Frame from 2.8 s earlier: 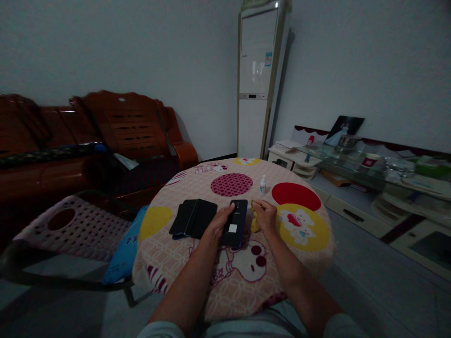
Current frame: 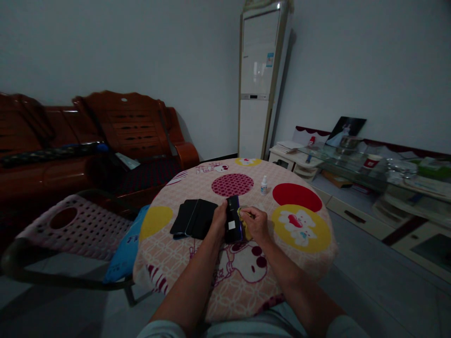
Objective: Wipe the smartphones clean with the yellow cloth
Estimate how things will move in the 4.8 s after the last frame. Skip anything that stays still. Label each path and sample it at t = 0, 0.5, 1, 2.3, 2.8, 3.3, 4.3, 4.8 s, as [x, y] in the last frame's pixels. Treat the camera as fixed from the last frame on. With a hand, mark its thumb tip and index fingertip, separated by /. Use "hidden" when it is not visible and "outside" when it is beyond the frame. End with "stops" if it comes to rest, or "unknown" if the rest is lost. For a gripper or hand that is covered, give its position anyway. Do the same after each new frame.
dark smartphone with white sticker: [233, 220] [236, 226] [236, 225] [228, 216] [227, 215] [225, 213] [219, 211] [219, 209]
yellow cloth: [246, 226] [252, 224] [252, 224] [248, 236] [248, 237] [250, 236] [246, 234] [241, 234]
left hand: [229, 199]/[232, 209] [238, 202]/[239, 213] [237, 203]/[236, 213] [221, 197]/[223, 208] [216, 197]/[218, 210] [211, 198]/[215, 208] [200, 201]/[210, 206] [199, 203]/[209, 205]
right hand: [242, 212]/[240, 213] [251, 207]/[249, 210] [250, 208]/[248, 212] [239, 219]/[239, 222] [238, 220]/[238, 223] [239, 222]/[240, 225] [239, 218]/[239, 219] [237, 216]/[236, 219]

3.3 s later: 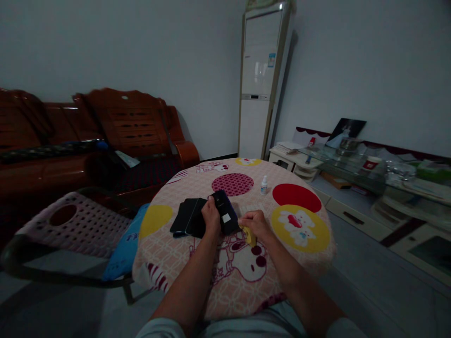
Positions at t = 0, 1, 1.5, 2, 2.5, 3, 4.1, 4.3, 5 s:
dark smartphone with white sticker: [225, 212] [220, 210] [219, 208] [228, 205] [236, 209] [238, 213] [239, 210] [238, 210] [240, 207]
yellow cloth: [249, 236] [246, 233] [241, 234] [248, 227] [262, 224] [263, 225] [256, 220] stops
left hand: [211, 197]/[215, 208] [200, 200]/[211, 205] [199, 202]/[209, 204] [212, 197]/[216, 200] [229, 204]/[226, 200] [234, 209]/[234, 208] [238, 209]/[238, 207] [237, 208]/[237, 206] [237, 205]/[237, 204]
right hand: [239, 222]/[240, 224] [239, 218]/[239, 219] [237, 215]/[236, 218] [246, 210]/[246, 213] [255, 209]/[256, 211] [256, 210]/[254, 211] [256, 205]/[251, 202] [256, 206]/[251, 202] [258, 204]/[255, 202]

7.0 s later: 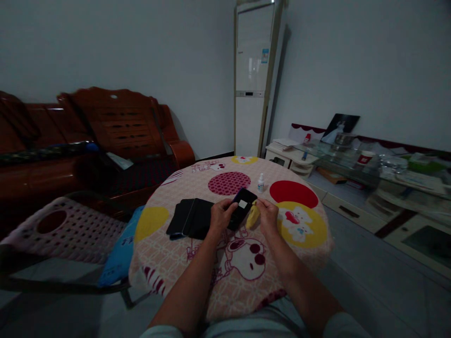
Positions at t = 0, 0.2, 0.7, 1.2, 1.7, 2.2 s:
dark smartphone with white sticker: [240, 208] [237, 207] [223, 202] stops
yellow cloth: [252, 216] [246, 223] [242, 233] [238, 227] [234, 237] [234, 237]
left hand: [237, 204]/[237, 206] [232, 201]/[233, 205] [217, 199]/[219, 204] [220, 203]/[221, 202] [218, 203]/[220, 203] [226, 201]/[225, 202]
right hand: [257, 202]/[254, 199] [246, 207]/[243, 207] [236, 217]/[235, 217] [238, 211]/[235, 209] [229, 221]/[230, 226] [229, 219]/[228, 221]

